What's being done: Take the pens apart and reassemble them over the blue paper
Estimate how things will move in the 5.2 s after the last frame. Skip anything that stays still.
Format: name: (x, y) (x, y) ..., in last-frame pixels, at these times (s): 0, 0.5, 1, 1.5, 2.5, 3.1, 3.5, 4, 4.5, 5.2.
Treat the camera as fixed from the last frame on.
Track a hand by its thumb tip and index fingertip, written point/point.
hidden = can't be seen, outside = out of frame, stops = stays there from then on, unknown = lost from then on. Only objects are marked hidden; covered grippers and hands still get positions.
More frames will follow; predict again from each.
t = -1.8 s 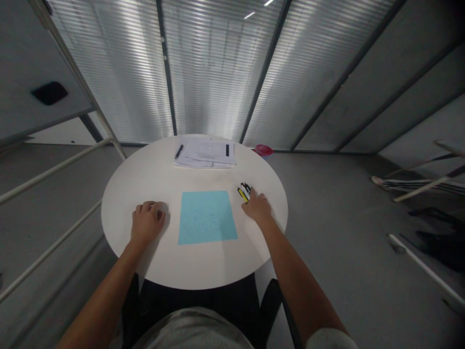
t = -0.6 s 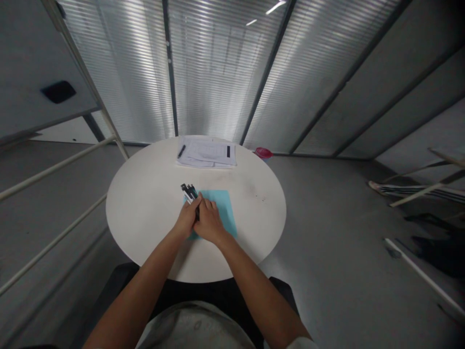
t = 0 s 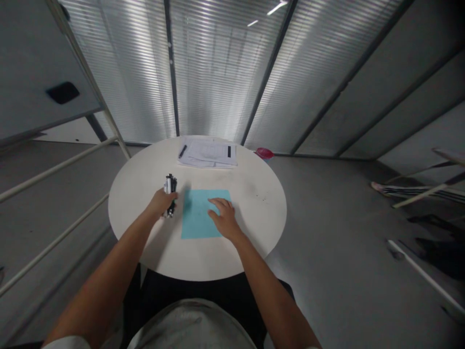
bunch of colored pens: (170, 194) (137, 180) (143, 181) (141, 184) (140, 184) (138, 190) stops
blue paper sheet: (206, 213) (205, 212) (205, 212) (192, 195) (182, 183) stops
left hand: (179, 196)/(175, 195) (143, 186)/(131, 181) (154, 184)/(134, 177) (150, 188)/(136, 179) (151, 194)/(147, 184) (203, 208)/(205, 197) stops
right hand: (210, 210)/(208, 200) (213, 221)/(212, 210) (212, 222)/(211, 209) (197, 208)/(197, 196) (235, 202)/(232, 196) (228, 208)/(232, 196) stops

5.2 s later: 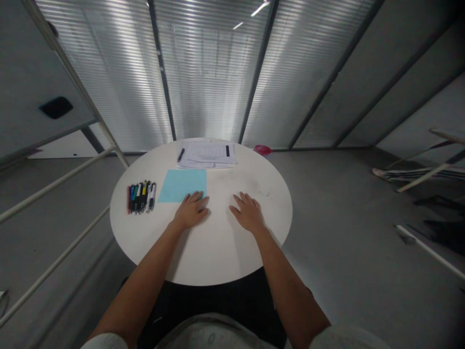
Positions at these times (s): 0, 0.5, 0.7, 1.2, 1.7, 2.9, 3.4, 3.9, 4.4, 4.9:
blue paper sheet: (184, 185) (184, 185) (184, 185) (184, 185) (186, 185) (210, 195) stops
black and white pen: (153, 196) (153, 196) (153, 196) (153, 196) (153, 196) (153, 196) (153, 196) (157, 191) (166, 191) (180, 185)
left hand: (206, 210)/(208, 198) (207, 211)/(208, 199) (207, 211)/(208, 198) (202, 208)/(206, 201) (176, 198)/(172, 190) (175, 200)/(170, 193) (173, 200)/(165, 196) (168, 201)/(164, 195) (166, 201)/(167, 193) (176, 192)/(179, 188)

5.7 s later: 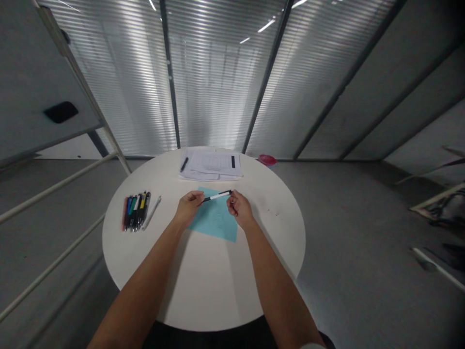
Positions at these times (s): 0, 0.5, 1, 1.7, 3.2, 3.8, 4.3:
left hand: (206, 197)/(203, 195) (202, 195)/(200, 191) (199, 192)/(198, 191) (199, 193)/(197, 190) (198, 191)/(198, 188) stops

